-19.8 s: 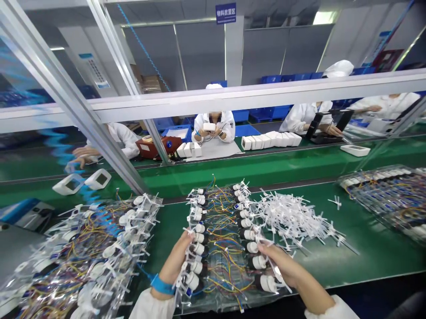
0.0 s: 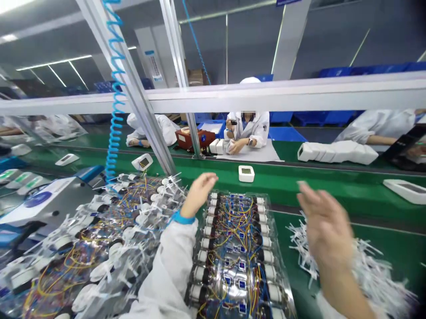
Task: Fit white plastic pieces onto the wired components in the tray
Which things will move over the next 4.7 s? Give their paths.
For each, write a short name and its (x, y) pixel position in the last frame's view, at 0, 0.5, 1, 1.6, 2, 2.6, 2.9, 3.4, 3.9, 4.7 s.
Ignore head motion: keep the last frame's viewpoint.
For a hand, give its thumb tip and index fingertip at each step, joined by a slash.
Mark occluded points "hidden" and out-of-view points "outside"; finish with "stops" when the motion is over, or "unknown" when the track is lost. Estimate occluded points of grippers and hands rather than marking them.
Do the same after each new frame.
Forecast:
clear tray of wired motors and blue valves: (236, 257) (238, 240) stops
left hand: (212, 184)/(212, 180) (210, 193)/(212, 191) (206, 195)/(207, 196) stops
right hand: (301, 210)/(298, 194) (275, 207)/(274, 198) (270, 211)/(270, 205) stops

